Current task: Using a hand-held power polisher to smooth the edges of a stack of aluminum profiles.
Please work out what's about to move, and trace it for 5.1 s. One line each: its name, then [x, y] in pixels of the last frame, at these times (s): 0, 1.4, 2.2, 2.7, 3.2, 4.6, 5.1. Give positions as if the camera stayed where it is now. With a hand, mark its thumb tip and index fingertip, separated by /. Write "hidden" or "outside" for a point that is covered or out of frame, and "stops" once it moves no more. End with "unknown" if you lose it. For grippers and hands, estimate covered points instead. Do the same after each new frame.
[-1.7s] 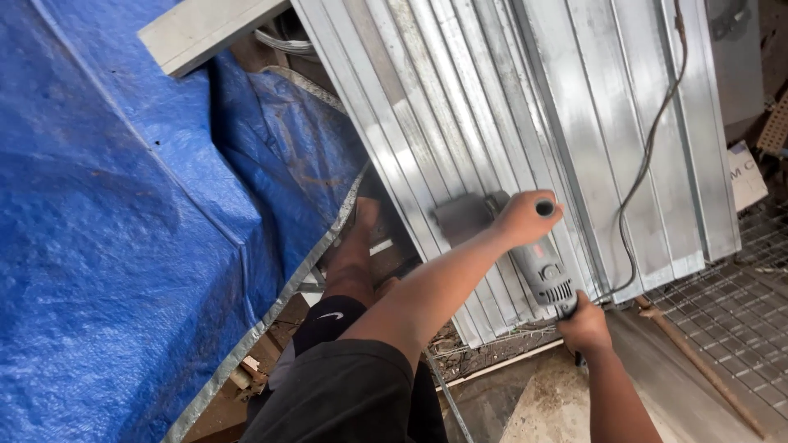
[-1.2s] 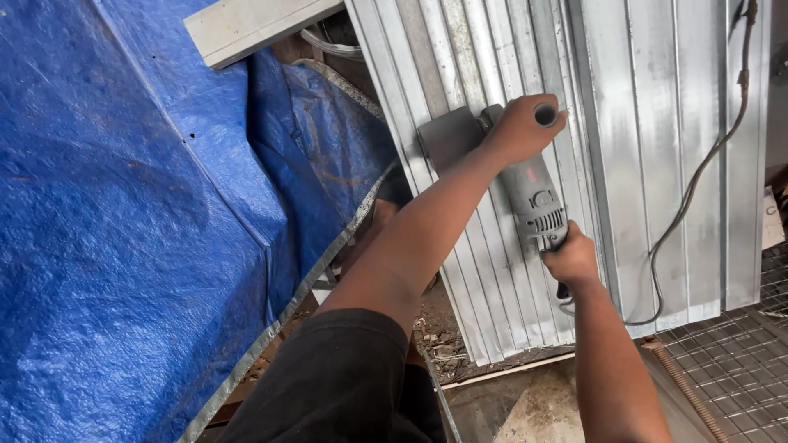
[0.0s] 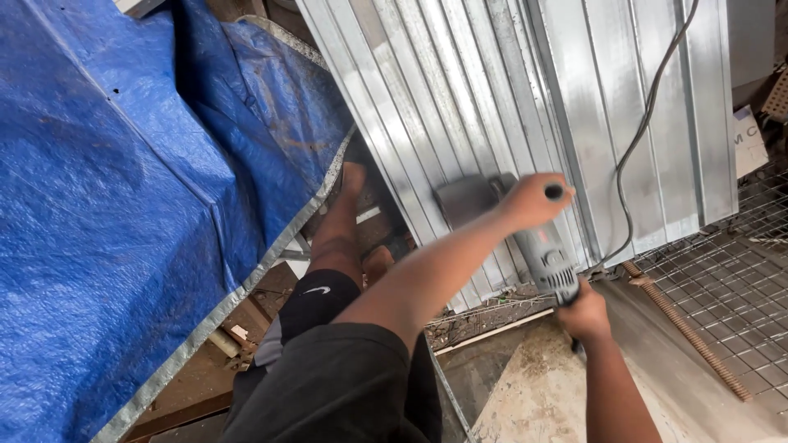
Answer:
grey corded power polisher: [536, 236] [571, 216] [537, 106] [566, 183] [598, 269] [591, 162] [594, 248]
left hand: [573, 193]/[557, 205] [612, 166]/[598, 177] [576, 21]/[561, 38] [602, 126]/[590, 135] [639, 236]/[620, 243] [646, 94]/[629, 110] [632, 196]/[616, 207]
right hand: [564, 308]/[568, 285] [595, 290]/[605, 270] [568, 189]/[577, 168] [589, 253]/[596, 236] [607, 342]/[614, 321] [608, 244]/[617, 227] [605, 325]/[619, 301]

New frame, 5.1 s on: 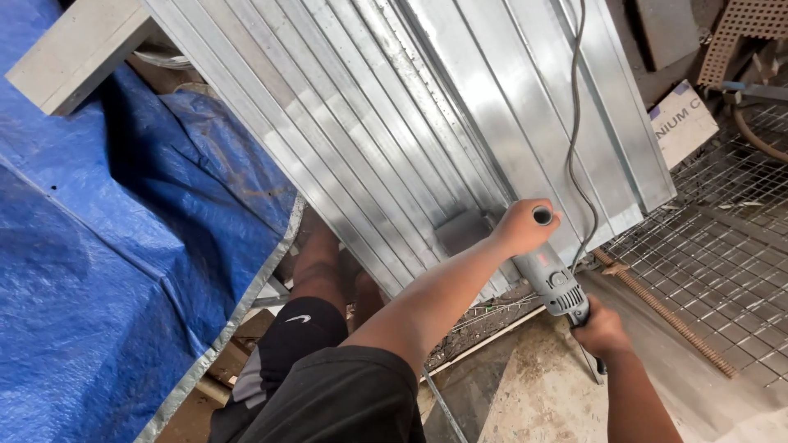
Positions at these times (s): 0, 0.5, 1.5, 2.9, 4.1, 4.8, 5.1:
grey corded power polisher: [537, 261] [479, 141] [538, 224] [522, 144] [553, 216] [546, 217] [503, 138]
left hand: [551, 211]/[537, 225] [501, 65]/[494, 79] [570, 173]/[550, 186] [542, 73]/[521, 90] [579, 162]/[561, 177] [573, 161]/[549, 173] [524, 65]/[506, 83]
right hand: [567, 331]/[579, 304] [517, 216]/[527, 196] [569, 295]/[577, 274] [573, 218]/[575, 199] [583, 292]/[588, 259] [584, 291]/[584, 266] [547, 215]/[549, 198]

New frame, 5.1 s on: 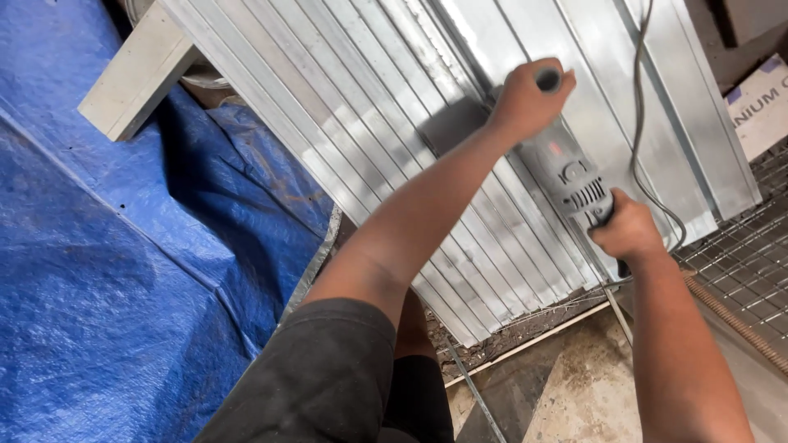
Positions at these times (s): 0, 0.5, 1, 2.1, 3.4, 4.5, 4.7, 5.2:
grey corded power polisher: [549, 150] [458, 47] [503, 125] [424, 75] [479, 181] [422, 138] [458, 190] [430, 196]
left hand: [575, 74]/[553, 94] outside [524, 34]/[509, 57] outside [485, 106]/[479, 124] [411, 47]/[413, 69] [457, 115]/[452, 137] [431, 125]/[425, 141]
right hand: [599, 230]/[601, 210] [525, 133]/[528, 114] [560, 209]/[563, 191] [493, 159]/[496, 143] [526, 259]/[539, 240] [474, 219]/[486, 198] [503, 267]/[516, 248] [474, 266]/[487, 250]

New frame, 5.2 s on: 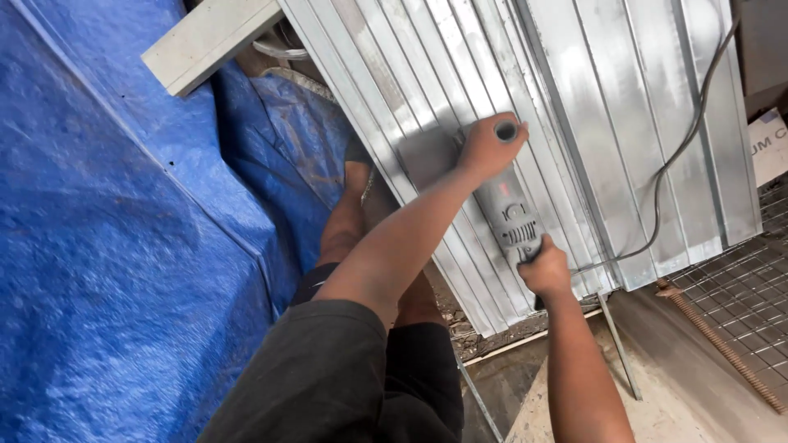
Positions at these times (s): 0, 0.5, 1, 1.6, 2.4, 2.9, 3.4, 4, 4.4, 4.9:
grey corded power polisher: [499, 192] [434, 57] [458, 89] [469, 167] [391, 27] [453, 146] [490, 212] [422, 97] [434, 118] [491, 219]
left hand: [524, 127]/[514, 140] outside outside/[466, 16] [485, 101]/[473, 114] outside [467, 73]/[461, 82] [506, 159]/[495, 172] [421, 14]/[411, 29] [441, 43]/[426, 59] [502, 172]/[492, 184]
right hand: [523, 261]/[535, 248] [474, 143]/[482, 127] [502, 175]/[510, 161] [504, 243]/[512, 228] [445, 117]/[451, 102] [487, 216]/[498, 199] [524, 279]/[531, 263] [468, 175]/[478, 157] [478, 193]/[485, 177] [520, 287]/[530, 272]

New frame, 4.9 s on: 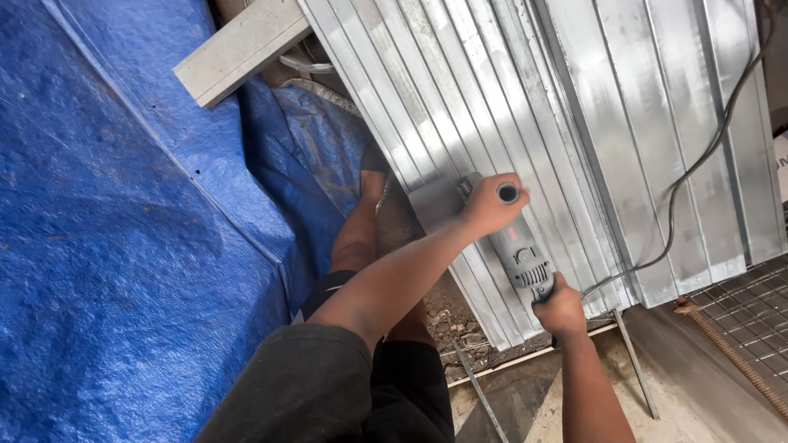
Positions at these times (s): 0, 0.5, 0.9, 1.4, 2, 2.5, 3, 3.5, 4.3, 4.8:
grey corded power polisher: [510, 235] [478, 155] [432, 34] [492, 101] [507, 138] [462, 1] [520, 56] [550, 159] [530, 3] [581, 102]
left hand: [523, 190]/[514, 202] [493, 86]/[485, 98] outside [525, 7]/[511, 29] [521, 67]/[515, 78] outside outside [577, 89]/[563, 99] outside [631, 16]/[605, 28]
right hand: [537, 303]/[547, 288] [509, 227]/[520, 210] [478, 124]/[484, 109] [524, 191]/[534, 175] [543, 221]/[555, 202] [512, 95]/[520, 81] [557, 150]/[563, 135] [581, 243]/[592, 226] [571, 104]/[580, 92] [611, 194]/[617, 184]

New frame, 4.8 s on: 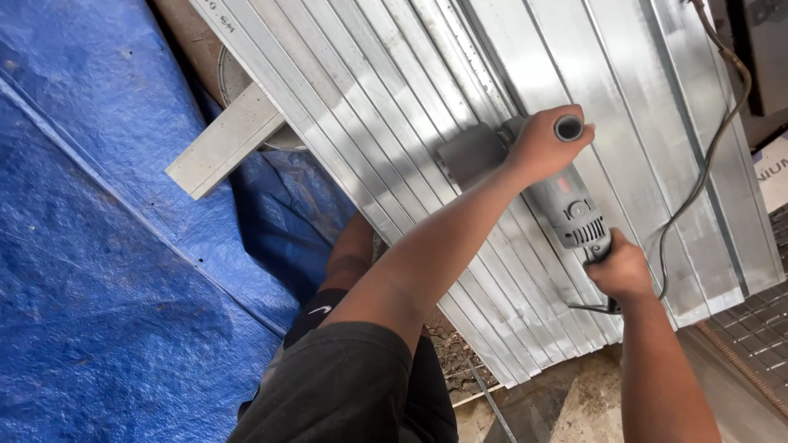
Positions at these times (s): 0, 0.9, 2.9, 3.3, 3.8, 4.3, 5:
grey corded power polisher: [555, 187] [561, 139] [559, 144] [589, 199] [605, 248] [572, 187] [503, 180]
left hand: [592, 126]/[567, 139] [595, 64]/[576, 78] [587, 78]/[570, 82] [624, 147]/[600, 161] [648, 210]/[625, 216] [610, 133]/[586, 149] [525, 113]/[514, 135]
right hand: [595, 264]/[601, 250] [608, 224]/[614, 209] [605, 224]/[609, 208] [626, 272]/[631, 246] [626, 320]/[634, 301] [605, 264]/[606, 244] [532, 254]/[541, 230]

